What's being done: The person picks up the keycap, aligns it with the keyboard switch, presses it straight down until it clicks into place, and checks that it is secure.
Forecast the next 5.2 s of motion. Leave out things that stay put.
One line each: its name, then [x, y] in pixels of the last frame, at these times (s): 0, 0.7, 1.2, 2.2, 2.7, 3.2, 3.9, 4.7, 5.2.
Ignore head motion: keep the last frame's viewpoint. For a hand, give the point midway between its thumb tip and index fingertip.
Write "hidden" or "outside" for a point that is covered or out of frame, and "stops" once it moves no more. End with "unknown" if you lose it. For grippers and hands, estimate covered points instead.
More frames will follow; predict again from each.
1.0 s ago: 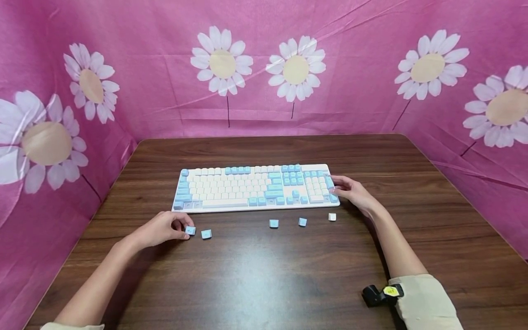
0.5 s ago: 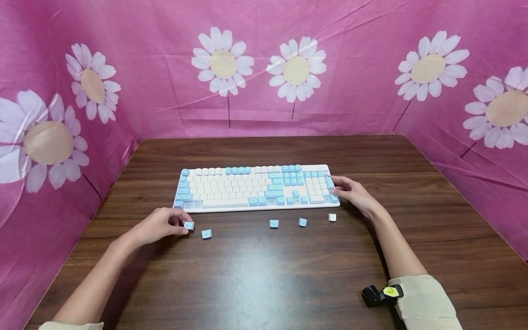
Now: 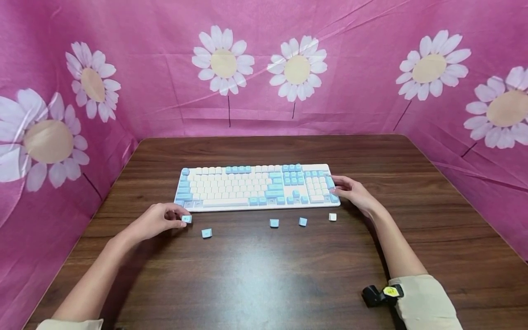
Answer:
light blue keycap: [186, 219] [186, 211] [186, 205] stops
left hand: [189, 222] [189, 213] [189, 207] stops

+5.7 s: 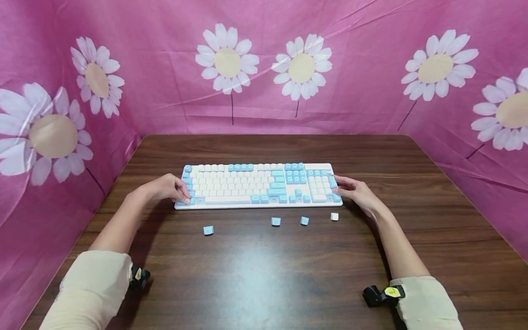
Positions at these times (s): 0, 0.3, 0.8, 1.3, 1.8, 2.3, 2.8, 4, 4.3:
left hand: [190, 203] [189, 202] [189, 201] [190, 201] [197, 203] [206, 215] [212, 229] [212, 233] [213, 233]

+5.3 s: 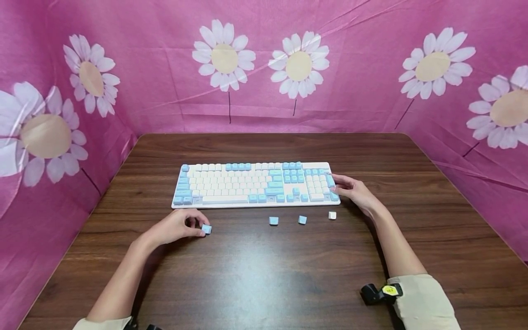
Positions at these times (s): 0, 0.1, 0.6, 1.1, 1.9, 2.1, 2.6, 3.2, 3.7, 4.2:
light blue keycap: [206, 229] [206, 228] [206, 225] [204, 221] [199, 210] [197, 208] [197, 203] stops
left hand: [210, 233] [210, 232] [208, 230] [207, 224] [201, 213] [199, 210] [199, 204] stops

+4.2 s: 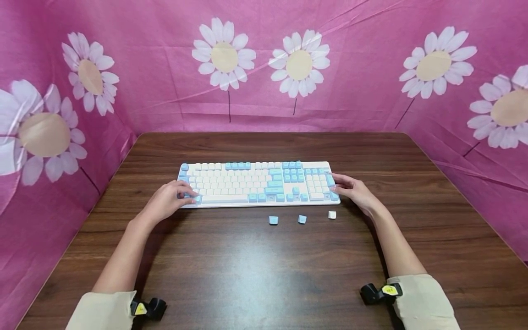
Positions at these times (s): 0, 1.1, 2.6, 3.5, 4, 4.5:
left hand: [198, 200] [198, 200] [197, 201] [184, 179] stops

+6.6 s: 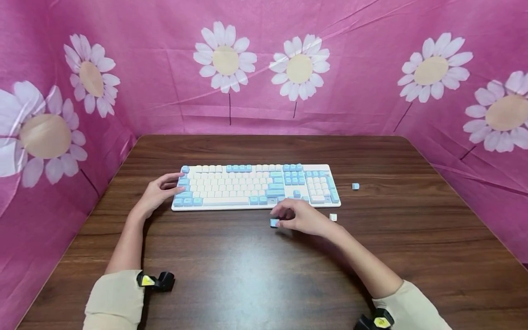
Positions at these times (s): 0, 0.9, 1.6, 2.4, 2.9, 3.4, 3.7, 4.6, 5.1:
light blue keycap: [275, 223] [274, 223] [274, 213] [270, 201] stops
right hand: [279, 222] [278, 227] [278, 217] [275, 203] [275, 201] stops

